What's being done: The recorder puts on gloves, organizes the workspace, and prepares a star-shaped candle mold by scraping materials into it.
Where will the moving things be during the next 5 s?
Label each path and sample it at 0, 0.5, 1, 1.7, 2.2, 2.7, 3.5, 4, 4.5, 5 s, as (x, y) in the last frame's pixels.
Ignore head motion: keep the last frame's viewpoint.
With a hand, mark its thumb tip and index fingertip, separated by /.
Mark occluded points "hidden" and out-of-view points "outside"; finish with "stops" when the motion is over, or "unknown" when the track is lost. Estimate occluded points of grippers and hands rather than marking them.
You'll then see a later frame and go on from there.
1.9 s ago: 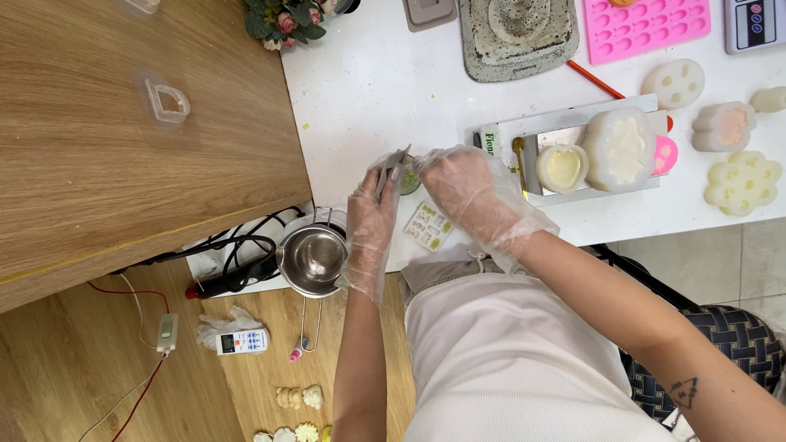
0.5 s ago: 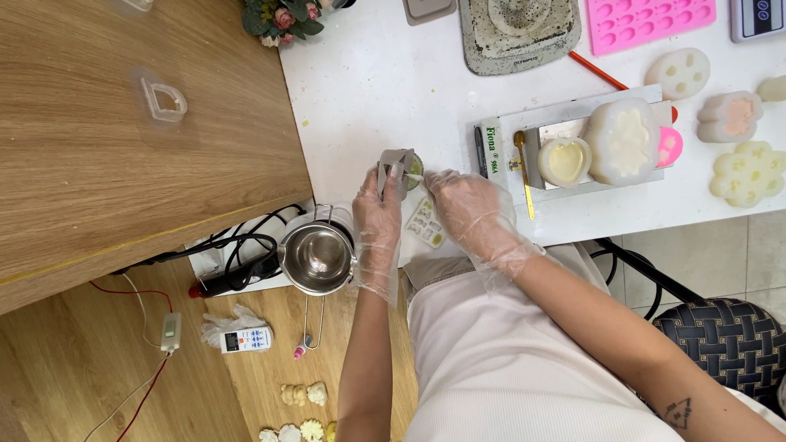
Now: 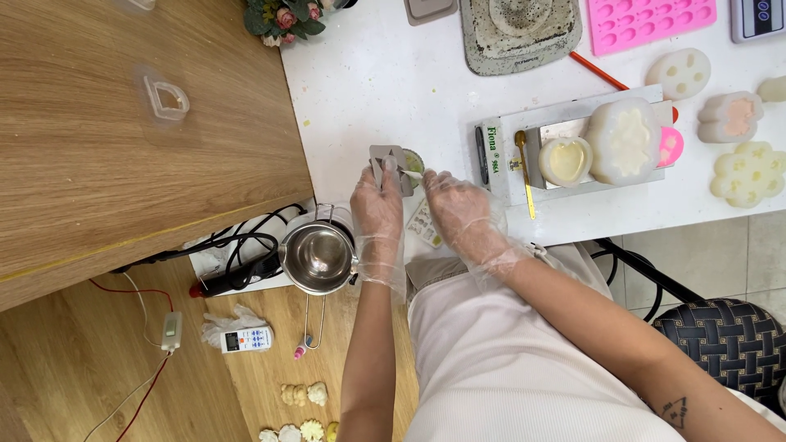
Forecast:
gray star-shaped silicone mold: (388, 168) (387, 167) (388, 169) (380, 163) (387, 163) (386, 160) (386, 154) (386, 161) (392, 150) (395, 154)
left hand: (389, 163)/(383, 170) (388, 162)/(385, 173) (387, 165)/(384, 177) (372, 163)/(376, 154) (363, 165)/(380, 153) (375, 167)/(382, 158) (383, 164)/(386, 152) (388, 170)/(386, 157) (393, 168)/(390, 147) (392, 170)/(392, 146)
right hand: (441, 193)/(437, 173) (440, 196)/(437, 185) (442, 200)/(437, 184) (434, 189)/(444, 192) (419, 195)/(426, 191) (427, 197)/(429, 188) (431, 194)/(430, 177) (427, 194)/(426, 177) (424, 178)/(430, 170) (438, 171)/(432, 162)

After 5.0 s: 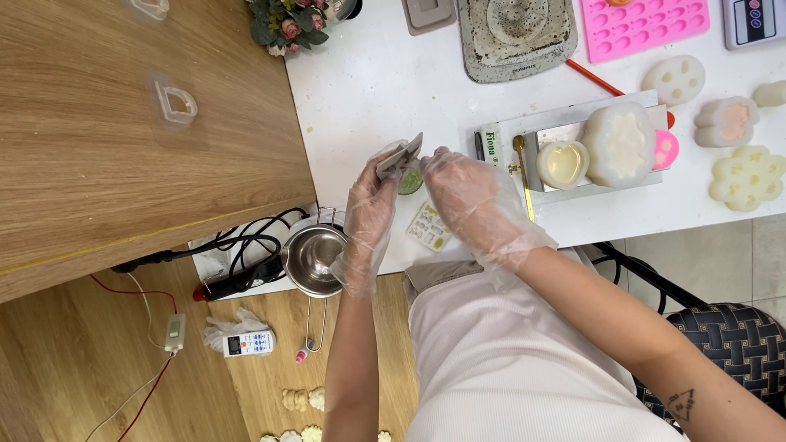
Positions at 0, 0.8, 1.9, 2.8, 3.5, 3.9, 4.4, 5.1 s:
gray star-shaped silicone mold: (400, 157) (399, 152) (399, 159) (413, 170) (407, 160) (407, 156) (410, 159) (397, 149)
left hand: (398, 173)/(397, 149) (398, 171)/(397, 146) (393, 178)/(391, 155) (399, 181)/(409, 164) (399, 178)/(401, 153) (399, 171)/(402, 144) (402, 174)/(408, 145) (392, 167)/(390, 140)
right hand: (443, 174)/(437, 165) (442, 172)/(435, 158) (439, 167)/(440, 162) (440, 176)/(455, 178) (442, 165)/(444, 159) (439, 174)/(452, 175) (429, 182)/(447, 188) (439, 176)/(438, 170)

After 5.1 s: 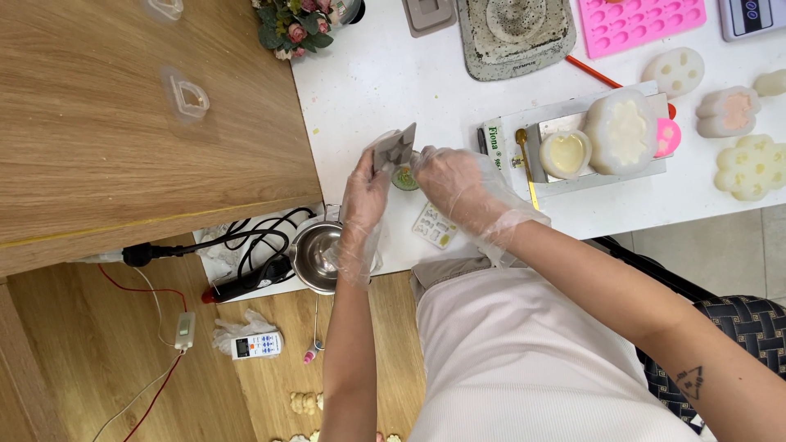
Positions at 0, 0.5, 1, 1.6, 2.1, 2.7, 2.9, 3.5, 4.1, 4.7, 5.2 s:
left hand: (390, 166)/(387, 139) (392, 165)/(380, 149) (393, 172)/(379, 154) (397, 170)/(385, 153) (398, 168)/(386, 149) (398, 170)/(383, 151) (397, 170)/(385, 151) (397, 175)/(388, 152) (401, 175)/(392, 153) (395, 173)/(384, 150) (396, 166)/(385, 147)
right hand: (436, 172)/(435, 166) (427, 188)/(420, 167) (435, 193)/(430, 177) (426, 165)/(433, 162) (437, 179)/(437, 178) (438, 171)/(437, 172) (436, 174)/(437, 179) (441, 178)/(443, 181) (436, 179)/(437, 178) (419, 172)/(427, 173) (427, 165)/(428, 159)

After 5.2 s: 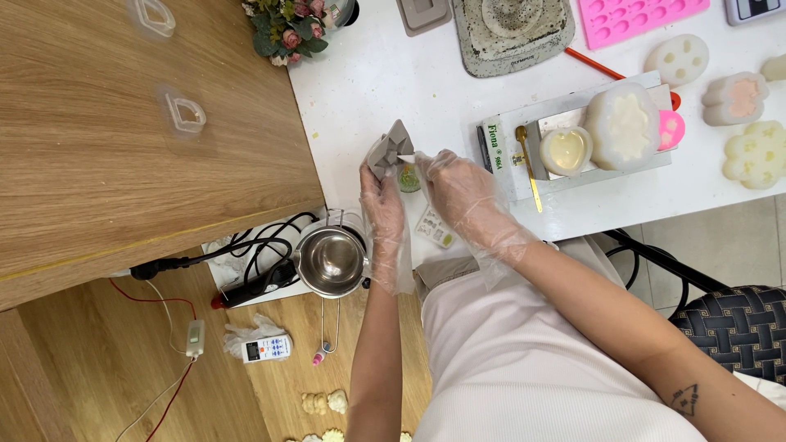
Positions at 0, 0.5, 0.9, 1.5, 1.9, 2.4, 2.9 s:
gray star-shaped silicone mold: (389, 150) (397, 156) (410, 156) (410, 151) (402, 147) (437, 185) (432, 165)
yellow-handled craft knife: (411, 158) (415, 175) (416, 171) (416, 164) (416, 159) (464, 141) (449, 132)
left hand: (392, 169)/(381, 151) (396, 175)/(386, 149) (400, 175)/(402, 148) (403, 172)/(403, 146) (399, 167)/(393, 140) (437, 200)/(426, 187) (414, 258)/(428, 250)
right hand: (423, 167)/(423, 161) (441, 183)/(431, 168) (434, 171)/(438, 170) (437, 170)/(439, 171) (436, 171)/(439, 174) (441, 171)/(453, 145) (442, 147)/(453, 154)

